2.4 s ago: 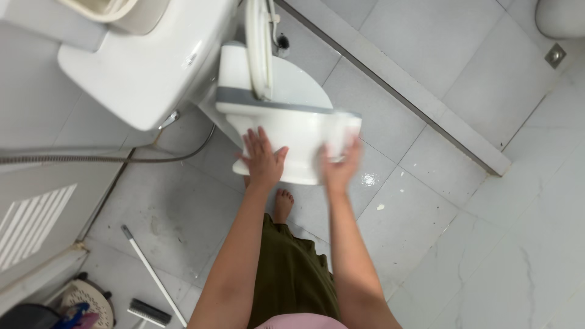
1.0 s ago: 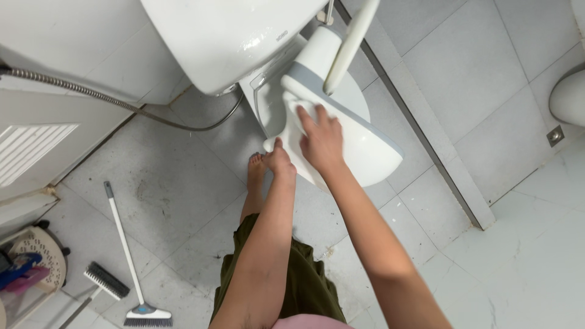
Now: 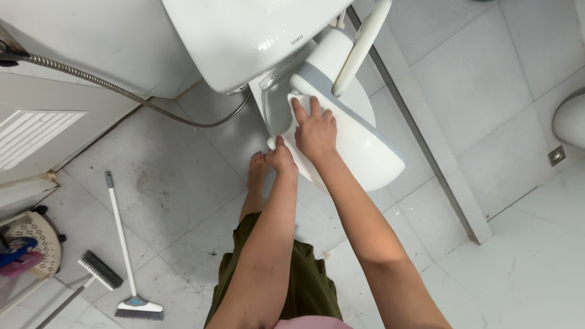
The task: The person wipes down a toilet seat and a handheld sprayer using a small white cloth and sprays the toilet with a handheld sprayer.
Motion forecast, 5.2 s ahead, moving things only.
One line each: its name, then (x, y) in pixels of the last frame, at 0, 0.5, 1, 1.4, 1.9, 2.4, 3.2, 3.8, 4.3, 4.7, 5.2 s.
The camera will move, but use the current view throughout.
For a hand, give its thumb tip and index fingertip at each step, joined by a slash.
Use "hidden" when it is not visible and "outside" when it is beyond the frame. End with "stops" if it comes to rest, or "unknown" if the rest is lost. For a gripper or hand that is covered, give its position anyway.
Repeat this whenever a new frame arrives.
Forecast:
white and grey child's potty: (338, 133) (329, 122) (327, 121) (323, 122) (330, 128) (323, 132) (318, 134) (314, 128) (325, 129) (318, 128) (325, 126)
white handheld scrub brush: (303, 110) (332, 168) (348, 176) (359, 168) (405, 171) (413, 168) (409, 169) (347, 125) (321, 106) (360, 129) (293, 123)
left hand: (279, 136)/(283, 136) (273, 136)/(279, 138) (272, 133)/(282, 136) (293, 142)/(292, 145) (301, 145)/(308, 167) (295, 148)/(294, 156) (290, 149)/(285, 149) (287, 147)/(284, 147) (285, 144)/(286, 147) (283, 143)/(287, 147) (283, 143)/(286, 133)
right hand: (304, 132)/(296, 101) (330, 188)/(331, 157) (342, 192)/(347, 164) (351, 178)/(369, 164) (384, 170)/(417, 169) (397, 165)/(428, 163) (396, 167)/(428, 167) (330, 141)/(342, 117) (312, 126)/(322, 97) (350, 141)/(371, 122) (292, 141)/(285, 113)

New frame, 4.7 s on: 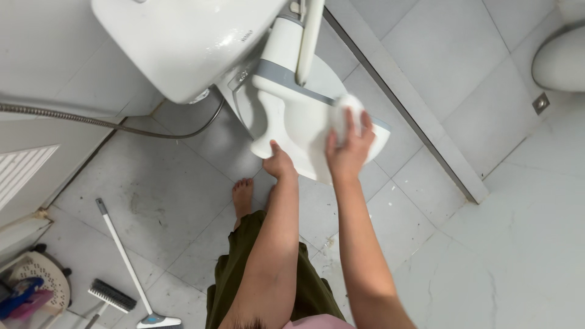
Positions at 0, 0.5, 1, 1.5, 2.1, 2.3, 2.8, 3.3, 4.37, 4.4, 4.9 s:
white and grey child's potty: (306, 121) (313, 117) (315, 120) (315, 121) (312, 120) (310, 126) (307, 129) (318, 132) (363, 126) (364, 124) (349, 112)
white handheld scrub brush: (347, 116) (280, 120) (279, 106) (305, 155) (338, 162) (400, 162) (377, 181) (390, 191) (422, 157) (422, 156) (377, 146)
left hand: (273, 141)/(279, 144) (274, 141)/(275, 131) (271, 145)/(277, 134) (264, 144)/(276, 141) (275, 145)/(257, 148) (275, 145)/(255, 148) (284, 156)/(264, 141) (324, 150)/(312, 129) (347, 116)/(336, 120) (346, 116)/(339, 120) (336, 90)/(344, 93)
right hand: (339, 130)/(357, 107) (282, 138)/(270, 111) (278, 138)/(273, 109) (310, 174)/(298, 150) (327, 177)/(338, 156) (387, 161)/(419, 160) (373, 178)/(369, 175) (373, 185)/(371, 187) (406, 157)/(416, 153) (405, 155)/(416, 150) (381, 141)/(388, 151)

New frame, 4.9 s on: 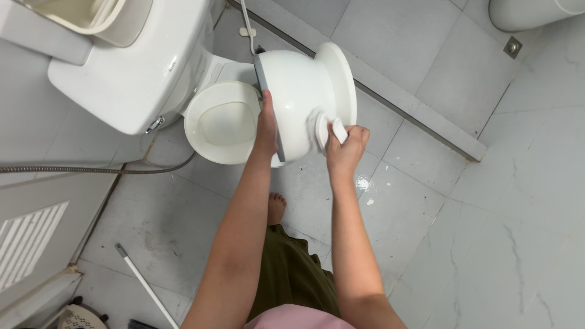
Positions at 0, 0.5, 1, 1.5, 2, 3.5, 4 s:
white and grey child's potty: (291, 108) (292, 103) (285, 98) (291, 108) (285, 113) (297, 126) (298, 122)
white handheld scrub brush: (326, 132) (327, 109) (290, 124) (343, 128) (351, 146) (275, 95) (280, 101)
left hand: (266, 92)/(283, 91) (271, 108)/(287, 102) (260, 116)/(279, 108) (285, 103)/(278, 108) (277, 113)/(271, 117) (284, 120)/(292, 116) (286, 117)/(294, 115)
right hand: (328, 125)/(340, 133) (314, 115)/(341, 91) (288, 134)/(298, 109) (332, 134)/(347, 112) (341, 156)/(347, 136) (273, 114)/(273, 86) (280, 125)/(280, 100)

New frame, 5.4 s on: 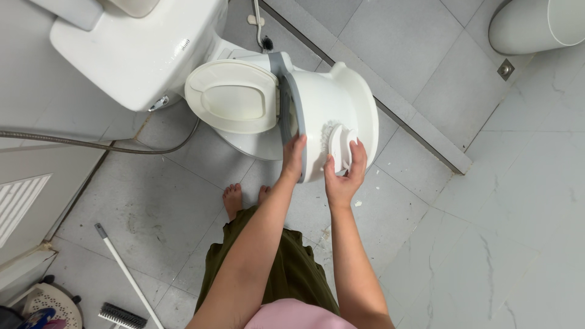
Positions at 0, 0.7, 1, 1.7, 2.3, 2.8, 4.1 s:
white and grey child's potty: (311, 111) (299, 106) (300, 102) (306, 109) (301, 112) (304, 111) (299, 116)
white handheld scrub brush: (339, 148) (311, 153) (307, 107) (310, 128) (312, 83) (335, 73) (346, 137)
left hand: (304, 136)/(305, 128) (285, 128)/(304, 133) (290, 126)/(297, 126) (288, 121)/(301, 126) (304, 124)/(300, 124) (304, 121)/(294, 122) (296, 122)/(287, 124)
right hand: (331, 158)/(352, 141) (304, 164)/(313, 148) (303, 122)/(311, 102) (306, 140)/(312, 117) (305, 96)/(317, 73) (332, 89)/(327, 64) (337, 154)/(341, 128)

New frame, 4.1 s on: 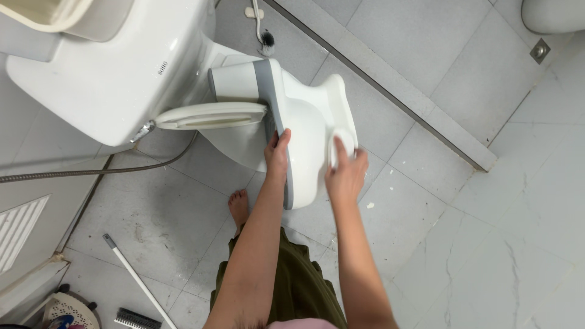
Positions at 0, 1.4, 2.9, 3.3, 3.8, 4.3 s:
white and grey child's potty: (292, 121) (283, 119) (280, 126) (285, 122) (287, 116) (291, 123)
white handheld scrub brush: (341, 148) (305, 146) (345, 171) (324, 119) (294, 109) (327, 135)
left hand: (288, 129)/(281, 128) (273, 155)/(287, 151) (294, 168)/(281, 160) (285, 169)/(282, 164) (291, 163)/(287, 161) (254, 113)/(242, 92)
right hand: (332, 166)/(335, 138) (295, 157)/(312, 137) (328, 176)/(353, 176) (317, 121)/(337, 104) (288, 122)/(299, 92) (317, 144)/(343, 125)

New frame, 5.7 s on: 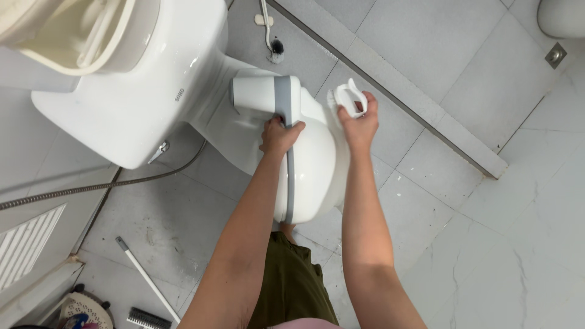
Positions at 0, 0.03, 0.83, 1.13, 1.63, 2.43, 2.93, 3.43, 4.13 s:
white and grey child's potty: (302, 142) (302, 143) (296, 111) (296, 119) (293, 122) (281, 128) (277, 129) (272, 126) (279, 134)
white handheld scrub brush: (348, 99) (348, 100) (397, 134) (396, 144) (385, 150) (379, 150) (370, 143) (304, 157) (329, 148)
left hand: (304, 128)/(280, 120) (304, 128)/(280, 121) (302, 142)/(280, 130) (304, 148)/(276, 136) (304, 167)/(276, 152) (259, 191)/(265, 184) (249, 146)/(213, 136) (242, 133)/(217, 129) (249, 164)/(234, 159)
right hand: (341, 108)/(363, 95) (339, 108)/(363, 95) (409, 147)/(410, 125) (409, 158)/(413, 139) (405, 162)/(387, 143) (394, 161)/(382, 137) (385, 155)/(374, 131) (297, 173)/(331, 153) (332, 160)/(346, 142)

